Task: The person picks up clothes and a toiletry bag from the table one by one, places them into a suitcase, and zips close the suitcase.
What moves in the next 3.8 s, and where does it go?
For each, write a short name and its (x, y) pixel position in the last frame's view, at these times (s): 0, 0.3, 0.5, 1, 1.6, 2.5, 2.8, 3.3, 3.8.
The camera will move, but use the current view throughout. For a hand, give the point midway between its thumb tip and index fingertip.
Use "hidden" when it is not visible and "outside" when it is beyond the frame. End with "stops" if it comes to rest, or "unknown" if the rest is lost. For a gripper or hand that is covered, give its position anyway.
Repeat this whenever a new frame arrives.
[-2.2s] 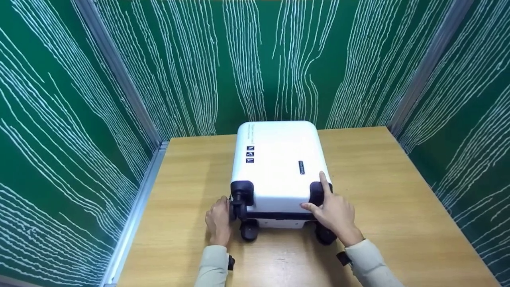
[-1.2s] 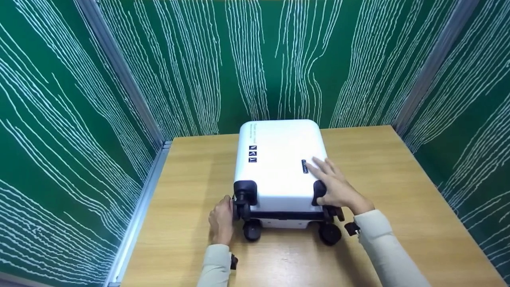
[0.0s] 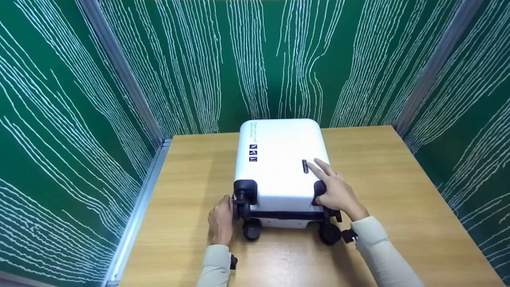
left hand: (241, 201) (241, 203) (243, 208) (248, 213) (253, 218) (267, 213) (259, 205) (248, 191) (247, 189)
right hand: (324, 178) (330, 178) (330, 178) (332, 179) (332, 179) (327, 180) (321, 185) (295, 200) (319, 176)

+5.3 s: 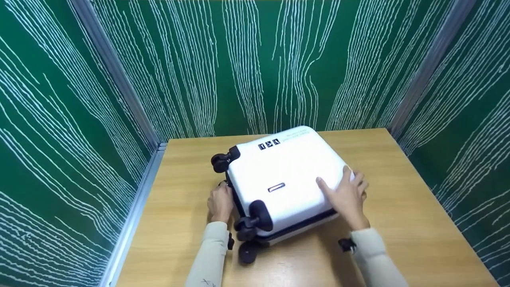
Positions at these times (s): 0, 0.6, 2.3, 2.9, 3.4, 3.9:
left hand: (238, 185) (237, 184) (235, 208) (238, 214) (239, 213) (237, 210)
right hand: (342, 170) (281, 204) (247, 182) (258, 178) (326, 154) (338, 166)

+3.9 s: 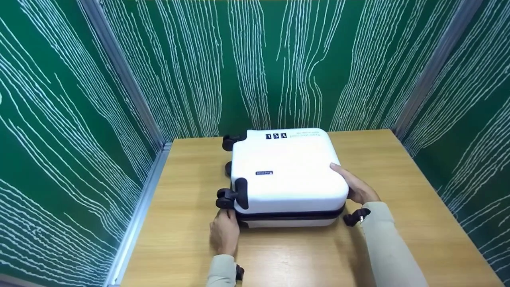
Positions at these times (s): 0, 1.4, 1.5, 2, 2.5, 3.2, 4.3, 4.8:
left hand: (241, 209) (238, 202) (238, 200) (236, 195) (234, 190) (234, 191) (240, 191) (243, 192)

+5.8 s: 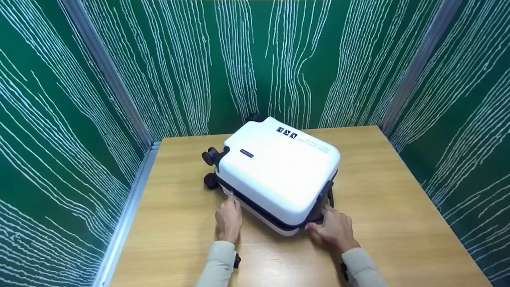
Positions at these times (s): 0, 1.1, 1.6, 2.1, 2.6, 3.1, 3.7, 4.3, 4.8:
left hand: (245, 198) (265, 218) (262, 217) (260, 216) (237, 202) (231, 196) stops
right hand: (321, 216) (303, 222) (309, 212) (315, 206) (292, 222) (284, 225) (280, 199) (268, 183) (266, 182)

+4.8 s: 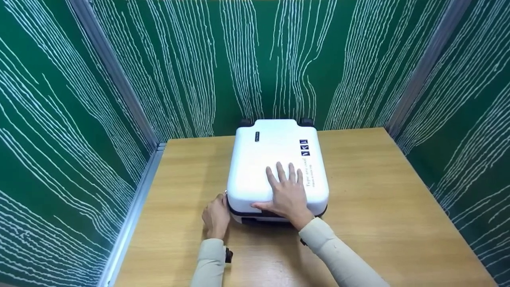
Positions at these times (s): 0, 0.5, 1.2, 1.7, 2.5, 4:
left hand: (235, 198) (236, 199) (236, 209) (247, 224) (248, 224) (234, 211)
right hand: (270, 184) (270, 184) (270, 183) (269, 183) (284, 178) (319, 218)

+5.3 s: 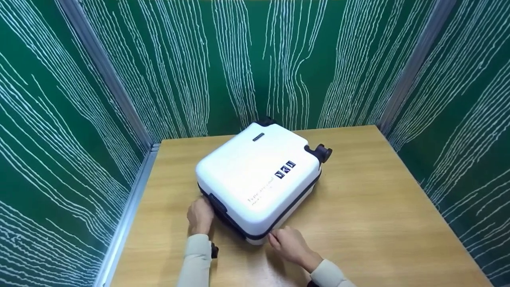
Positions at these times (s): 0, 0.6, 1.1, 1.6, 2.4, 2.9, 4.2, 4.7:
left hand: (217, 203) (234, 214) (233, 218) (232, 219) (223, 215) (221, 207) (221, 197) (219, 200)
right hand: (283, 238) (278, 234) (287, 217) (325, 157) (323, 175) (324, 189) (321, 193) (320, 193)

